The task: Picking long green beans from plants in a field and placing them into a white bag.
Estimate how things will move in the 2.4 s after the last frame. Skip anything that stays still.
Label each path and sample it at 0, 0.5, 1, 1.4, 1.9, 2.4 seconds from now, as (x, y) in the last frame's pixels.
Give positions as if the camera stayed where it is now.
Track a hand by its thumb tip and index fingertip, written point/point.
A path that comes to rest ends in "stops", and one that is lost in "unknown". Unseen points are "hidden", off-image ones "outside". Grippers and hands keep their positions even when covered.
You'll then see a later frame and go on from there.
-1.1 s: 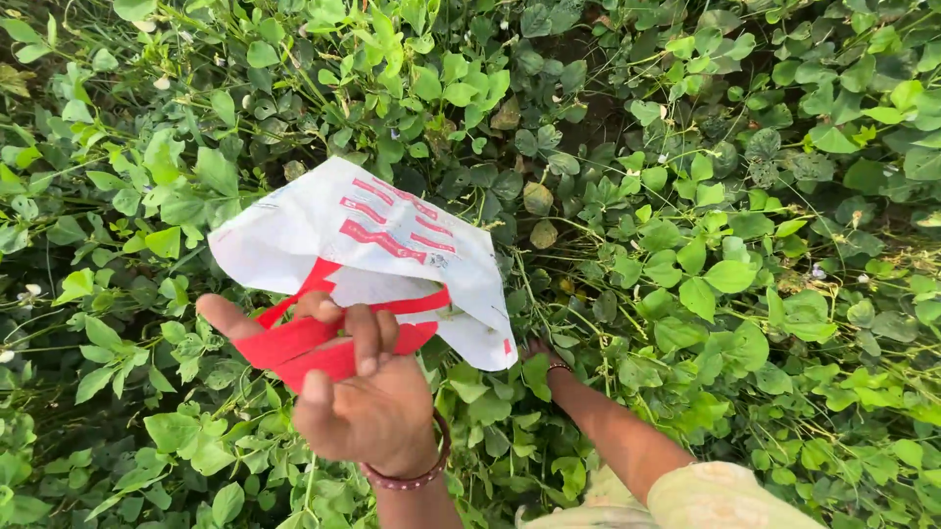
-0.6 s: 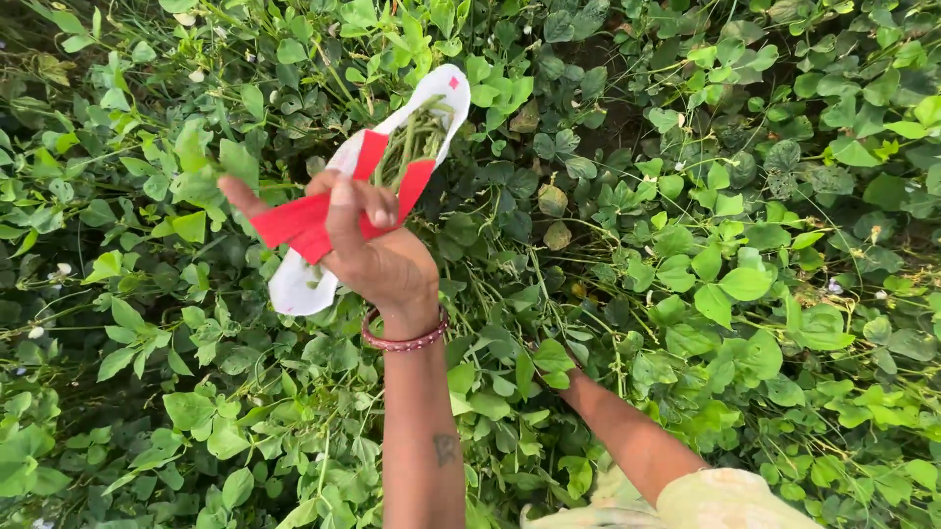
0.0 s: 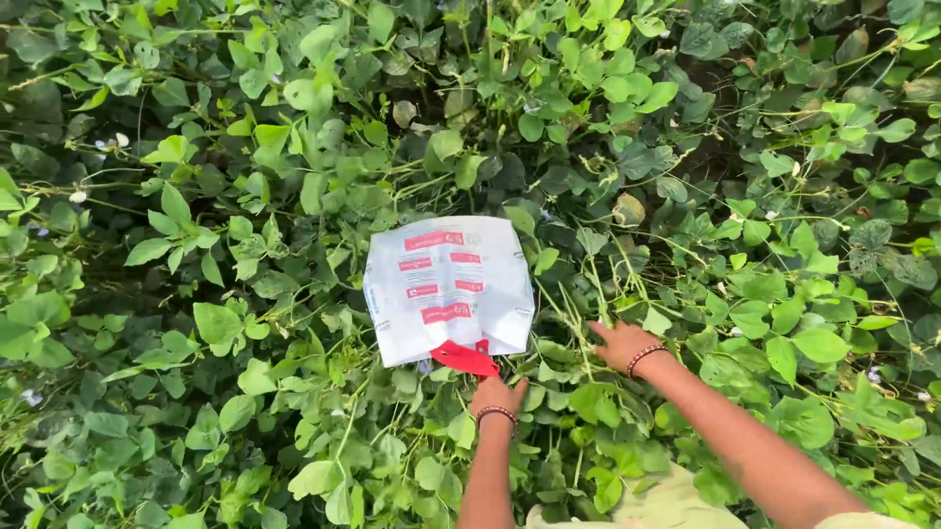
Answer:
white bag with red handles: (448, 291) (469, 302) (471, 305) (462, 311) (456, 312) (487, 297)
left hand: (526, 382)/(497, 390) (536, 380)/(517, 398) (536, 383)/(517, 398) (535, 386)/(513, 406) (531, 387)/(506, 401) (547, 378)/(530, 399)
right hand: (596, 348)/(591, 322) (501, 152)/(496, 152) unknown

